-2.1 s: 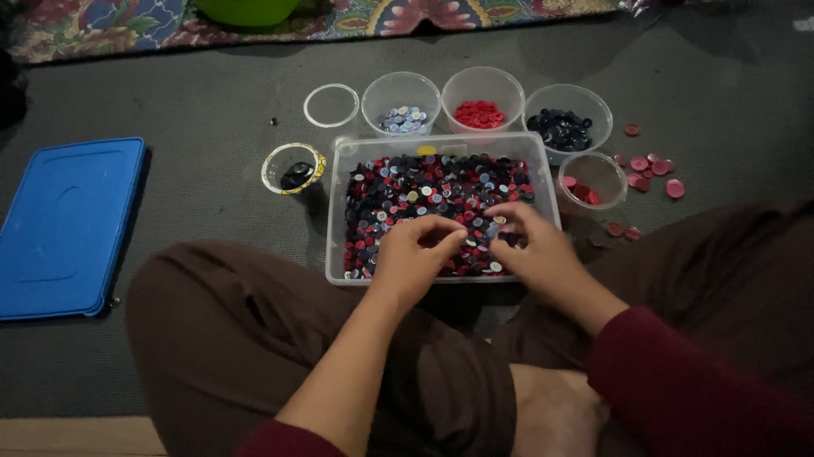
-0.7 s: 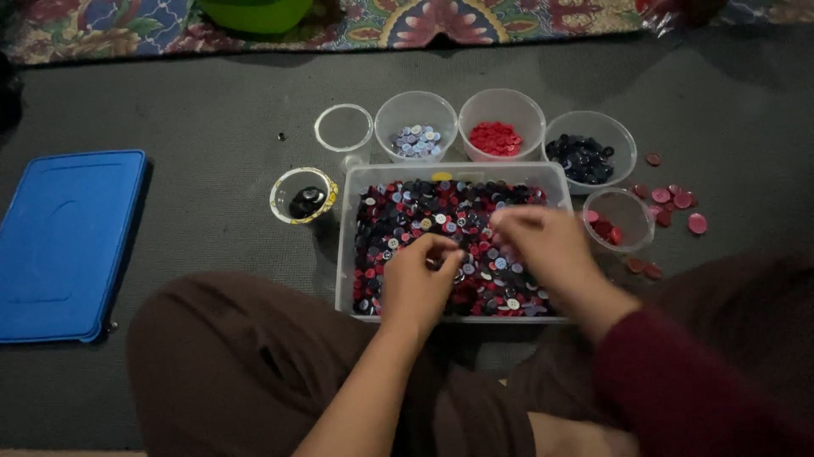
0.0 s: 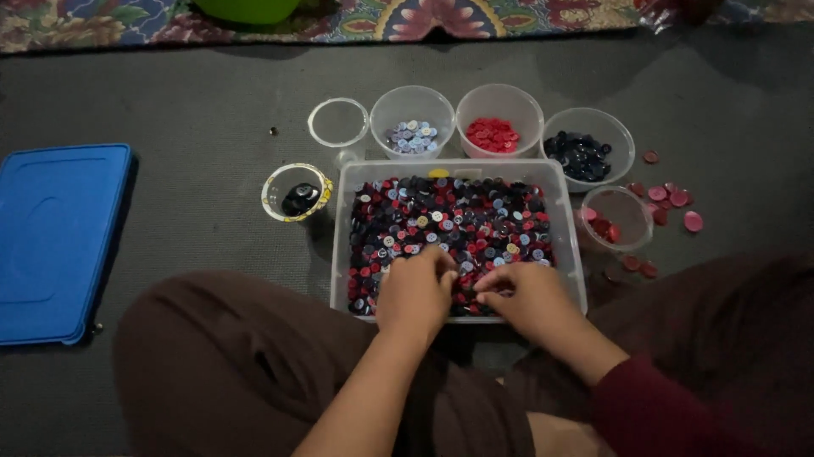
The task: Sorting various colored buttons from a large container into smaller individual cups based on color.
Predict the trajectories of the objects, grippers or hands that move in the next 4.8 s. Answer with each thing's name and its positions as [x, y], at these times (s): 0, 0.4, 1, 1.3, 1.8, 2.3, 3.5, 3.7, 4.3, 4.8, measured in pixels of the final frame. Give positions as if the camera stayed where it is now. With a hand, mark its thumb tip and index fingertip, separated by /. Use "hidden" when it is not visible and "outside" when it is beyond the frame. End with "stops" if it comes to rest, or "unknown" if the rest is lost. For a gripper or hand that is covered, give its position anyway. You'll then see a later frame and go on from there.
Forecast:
small pale button: hidden hidden [484, 235] [486, 239] [477, 252] hidden hidden hidden hidden hidden
left hand: [452, 277]/[453, 273] [464, 246]/[464, 239] [473, 238]/[465, 235] [477, 241]/[469, 234] [471, 259]/[471, 255] [459, 161]/[438, 164] [463, 269]/[464, 266] [462, 265]/[459, 265] [463, 268]/[454, 270] [463, 274]/[456, 273]
right hand: [483, 301]/[479, 292] [495, 248]/[491, 238] [490, 240]/[488, 233] [484, 251]/[487, 236] [495, 263]/[491, 241] [538, 204]/[538, 203] [478, 291]/[465, 266] [475, 303]/[468, 285] [483, 285]/[477, 271] [486, 279]/[484, 261]

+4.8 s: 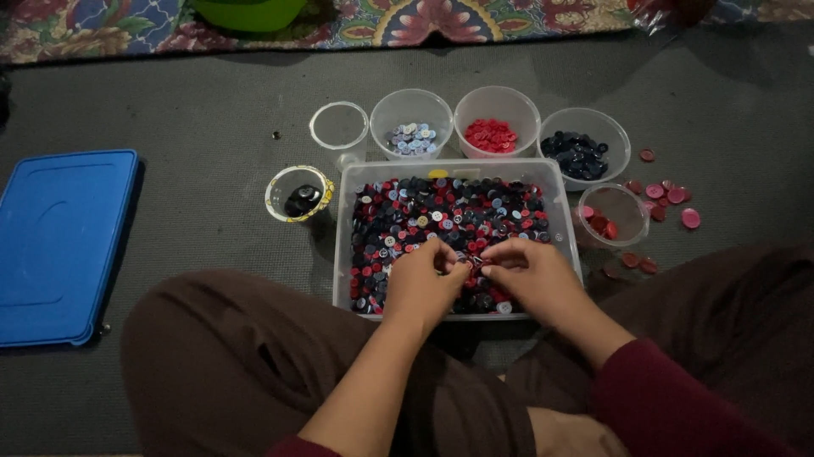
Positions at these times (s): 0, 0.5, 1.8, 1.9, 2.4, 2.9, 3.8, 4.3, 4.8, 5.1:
round black button: hidden hidden hidden hidden hidden hidden [500, 239] [493, 229] [478, 236] [477, 240]
small red button: hidden hidden hidden hidden hidden hidden [467, 246] [473, 231] [484, 228] [491, 227]
left hand: [461, 273]/[454, 272] [469, 263]/[468, 259] [484, 261]/[484, 243] [479, 265]/[477, 246] [315, 195]/[286, 178] [455, 292]/[445, 271] [462, 257]/[460, 256] [469, 242]/[469, 236] [471, 243]/[470, 234] [469, 251]/[469, 238]
right hand: [484, 278]/[482, 260] [481, 255]/[484, 237] [486, 257]/[487, 223] [489, 252]/[488, 223] [479, 280]/[472, 256] [489, 295]/[486, 276] [499, 252]/[504, 233] [496, 241]/[498, 224] [482, 247]/[484, 234] [485, 249]/[480, 239]

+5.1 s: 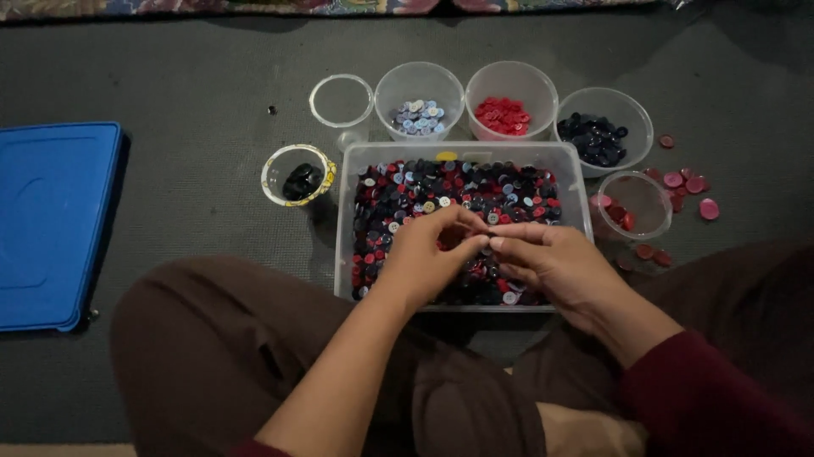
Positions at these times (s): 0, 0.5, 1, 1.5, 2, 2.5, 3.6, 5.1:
left hand: [481, 246]/[481, 232] [509, 231]/[508, 224] [503, 199]/[501, 198] [537, 139]/[491, 126] [480, 263]/[480, 257] [468, 243]/[472, 229] [487, 254]/[486, 243] [485, 248]/[484, 240]
right hand: [498, 244]/[493, 233] [522, 228]/[518, 220] [622, 127]/[620, 115] [515, 246]/[513, 221] [498, 276]/[496, 265] [530, 236]/[511, 228] [500, 236]/[504, 226] [510, 241]/[508, 223]

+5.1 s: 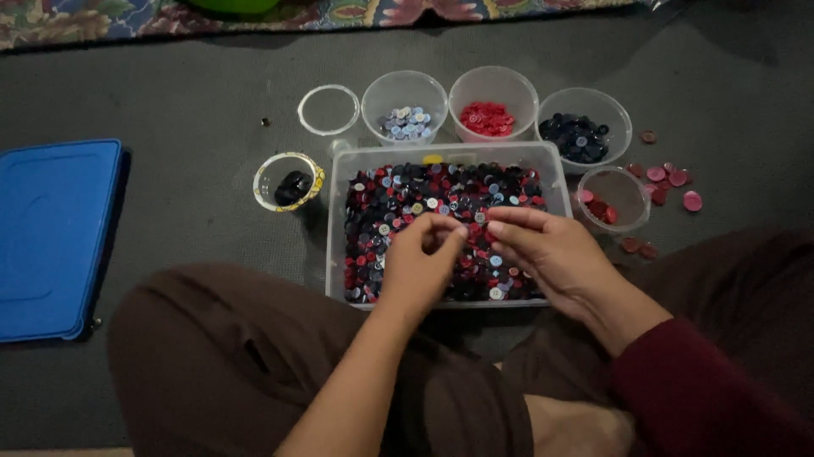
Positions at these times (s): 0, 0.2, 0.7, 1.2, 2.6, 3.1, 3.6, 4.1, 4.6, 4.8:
dark gray button: hidden hidden hidden hidden hidden hidden [451, 222] [468, 227] hidden hidden
left hand: [470, 246]/[469, 239] [472, 242]/[470, 236] [493, 257]/[483, 239] [491, 259]/[477, 240] [474, 218]/[457, 192] [444, 259]/[445, 257] [445, 221]/[456, 215] [480, 243]/[473, 222] [470, 240]/[466, 235] [469, 241]/[467, 237]
right hand: [493, 238]/[492, 222] [496, 234]/[496, 215] [491, 237]/[491, 217] [493, 238]/[496, 217] [608, 133]/[632, 98] [467, 281]/[464, 256] [497, 220]/[493, 207] [493, 222]/[489, 204] [493, 232]/[489, 218] [493, 234]/[488, 220]

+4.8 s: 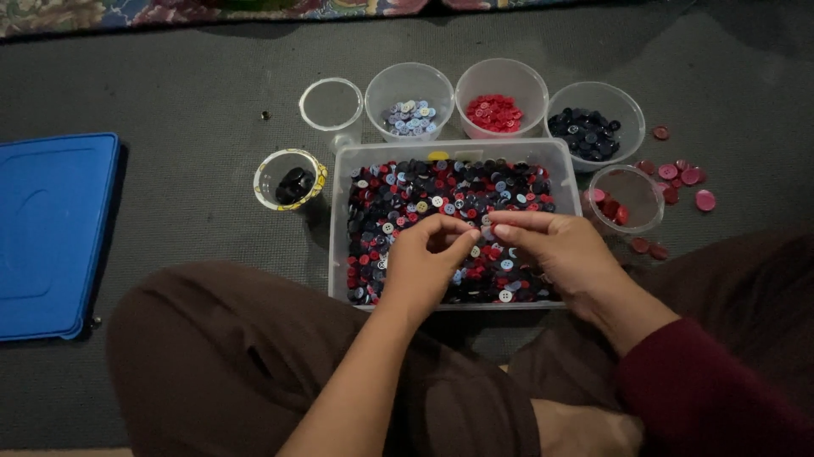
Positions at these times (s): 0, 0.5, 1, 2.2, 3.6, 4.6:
left hand: [475, 240]/[472, 235] [478, 246]/[475, 245] [493, 197]/[489, 205] [468, 250]/[467, 251] [489, 186]/[489, 207] [473, 262]/[475, 252]
right hand: [499, 234]/[494, 218] [503, 241]/[492, 226] [514, 218]/[509, 215] [496, 234]/[496, 226] [522, 229]/[513, 231] [522, 198]/[521, 183]

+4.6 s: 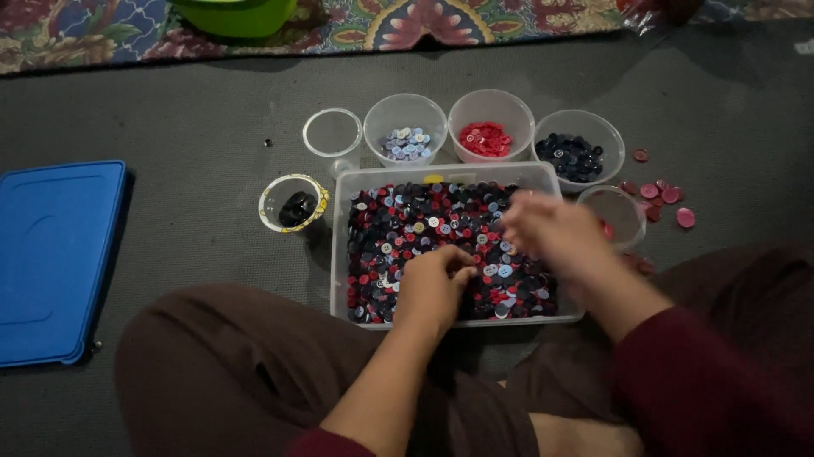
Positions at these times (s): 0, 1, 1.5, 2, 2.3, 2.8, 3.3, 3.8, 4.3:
left hand: [470, 276]/[472, 266] [470, 243]/[461, 231] [462, 237]/[457, 228] [470, 240]/[472, 238] [478, 173]/[475, 178] [464, 273]/[460, 267] [460, 303]/[464, 291] [454, 305]/[458, 290] [457, 297]/[456, 290]
right hand: [515, 214]/[514, 200] [519, 215]/[506, 218] [526, 215]/[515, 215] [590, 160]/[602, 149] [511, 241]/[500, 229] [480, 293]/[474, 283] [484, 297]/[482, 281] [484, 284]/[477, 272] [485, 283]/[477, 269]

